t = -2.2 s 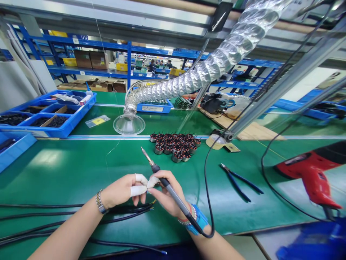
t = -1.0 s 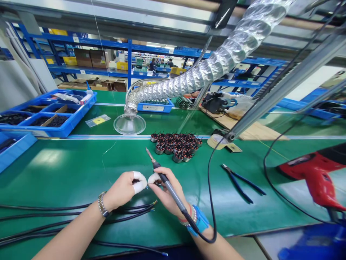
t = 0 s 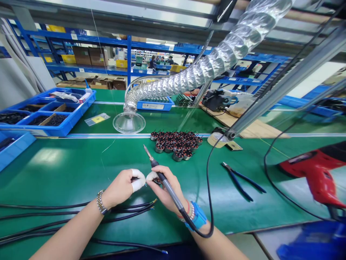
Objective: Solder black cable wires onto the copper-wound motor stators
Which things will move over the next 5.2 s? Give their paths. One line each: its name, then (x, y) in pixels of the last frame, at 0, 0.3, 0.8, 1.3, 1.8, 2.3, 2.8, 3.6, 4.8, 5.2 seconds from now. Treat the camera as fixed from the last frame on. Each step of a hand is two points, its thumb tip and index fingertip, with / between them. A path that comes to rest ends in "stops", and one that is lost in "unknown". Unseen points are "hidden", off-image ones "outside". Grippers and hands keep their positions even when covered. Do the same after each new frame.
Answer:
grey soldering iron: (167, 185) (166, 183) (169, 184) (196, 177) (185, 172) (185, 171) (183, 171) (185, 171) (162, 177) (160, 179)
copper-wound motor stator: (157, 181) (157, 179) (155, 178) (154, 181) (154, 181) (154, 181) (154, 181) (154, 181) (150, 181) (150, 182)
black cable: (78, 205) (82, 202) (77, 208) (88, 198) (92, 198) (92, 197) (92, 196) (93, 195) (78, 204) (77, 206)
left hand: (145, 181)/(145, 186) (144, 179)/(143, 183) (140, 173)/(138, 177) (143, 174)/(142, 177) (142, 173)/(142, 177) (142, 173)/(142, 177) (142, 174)/(142, 177) (143, 173)/(142, 177) (145, 174)/(143, 179) (144, 176)/(143, 181)
right hand: (150, 182)/(153, 170) (150, 179)/(153, 166) (158, 184)/(156, 172) (176, 170)/(170, 165) (172, 170)/(169, 169) (171, 171)/(168, 169) (170, 170)/(166, 169) (172, 169)/(168, 168) (150, 174)/(146, 165) (152, 177)/(146, 170)

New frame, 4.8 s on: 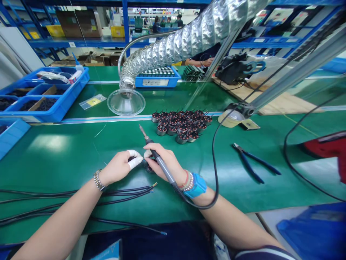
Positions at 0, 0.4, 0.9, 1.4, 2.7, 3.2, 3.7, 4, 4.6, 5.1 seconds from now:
grey soldering iron: (161, 162) (159, 164) (158, 165) (155, 166) (172, 162) (196, 166) (193, 165) (192, 165) (195, 164) (197, 164)
black cable: (70, 192) (70, 194) (68, 194) (67, 195) (79, 188) (87, 180) (87, 180) stops
right hand: (148, 159)/(143, 150) (150, 162)/(143, 155) (147, 162)/(142, 154) (146, 162)/(140, 160) (157, 159)/(153, 151) (177, 163)/(170, 161) (175, 163)/(169, 162) (174, 162)/(168, 161) (176, 162)/(170, 160) (179, 161)/(173, 158)

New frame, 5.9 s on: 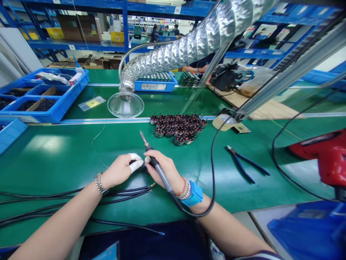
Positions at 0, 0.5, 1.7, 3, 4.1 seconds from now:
grey soldering iron: (157, 166) (158, 165) (156, 166) (161, 159) (189, 164)
black cable: (76, 191) (69, 193) (64, 201) (65, 197) (79, 188)
right hand: (149, 164)/(143, 156) (149, 164)/(145, 155) (147, 166)/(144, 154) (148, 162)/(147, 149) (172, 162)/(167, 162)

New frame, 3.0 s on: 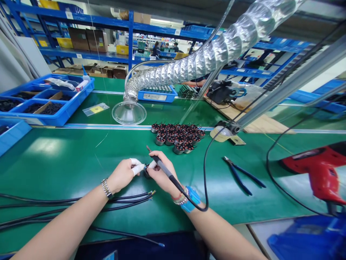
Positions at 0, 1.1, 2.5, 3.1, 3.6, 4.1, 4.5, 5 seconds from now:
grey soldering iron: (163, 167) (190, 173) (193, 172) (273, 164) (239, 138) (269, 138) (233, 143) (203, 151)
black cable: (75, 199) (74, 198) (75, 198) (75, 199) (101, 193) (107, 184) stops
left hand: (146, 166)/(141, 174) (146, 168)/(144, 173) (146, 167)/(144, 172) (146, 167)/(143, 174) (139, 165)/(139, 168) (127, 150)/(125, 151) (125, 151)/(127, 151) (136, 159)/(135, 156)
right hand: (150, 169)/(149, 156) (174, 170)/(169, 169) (178, 170)/(173, 167) (265, 156)/(256, 152) (233, 135)/(232, 133) (252, 132)/(249, 131) (223, 136)/(222, 135) (199, 150)/(194, 144)

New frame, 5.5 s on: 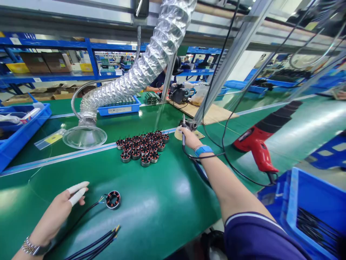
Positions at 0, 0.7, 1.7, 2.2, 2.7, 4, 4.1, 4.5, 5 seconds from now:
grey soldering iron: (152, 170) (122, 195) (114, 186) (114, 185) (112, 206) (110, 204) (116, 203) (116, 198) (119, 188)
copper-wound motor stator: (113, 199) (110, 200) (109, 205) (109, 205) (108, 204) (106, 206) (109, 205) (112, 203) (112, 206)
black cable: (73, 227) outside outside outside outside outside outside outside outside
left hand: (85, 189)/(87, 185) (99, 199)/(97, 211) (99, 197)/(96, 206) (100, 198)/(97, 205) (98, 199)/(95, 207) (100, 204)/(100, 208) (100, 203)/(101, 207) (100, 204)/(101, 207) (101, 202)/(103, 205)

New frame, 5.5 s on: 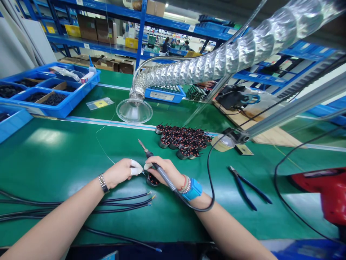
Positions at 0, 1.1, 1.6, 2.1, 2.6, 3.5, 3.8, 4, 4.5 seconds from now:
grey soldering iron: (157, 168) (153, 170) (160, 187) (154, 185) (158, 182) (167, 148) (166, 144) (169, 151) (179, 174)
copper-wound motor stator: (153, 178) (150, 175) (154, 179) (150, 178) (152, 179) (143, 137) (142, 129) (142, 129) (147, 129)
black cable: (61, 202) (61, 205) (59, 212) (53, 211) (54, 213) (41, 182) (52, 168) (64, 166) (69, 170)
copper-wound motor stator: hidden hidden hidden hidden (163, 145) (167, 145) (167, 141) (166, 150) (175, 175)
left hand: (144, 172)/(142, 176) (144, 171)/(141, 180) (146, 176)/(140, 180) (146, 174)/(141, 178) (147, 175)/(140, 180) (136, 131)/(134, 134) (134, 123)/(131, 125) (139, 130)/(134, 122) (143, 137)/(143, 129)
right hand: (148, 168)/(145, 165) (149, 170)/(143, 160) (153, 180)/(149, 176) (148, 177)/(143, 174) (150, 176)/(147, 168) (165, 152)/(160, 142) (166, 147)/(161, 138) (167, 153)/(162, 146) (168, 177)/(175, 165)

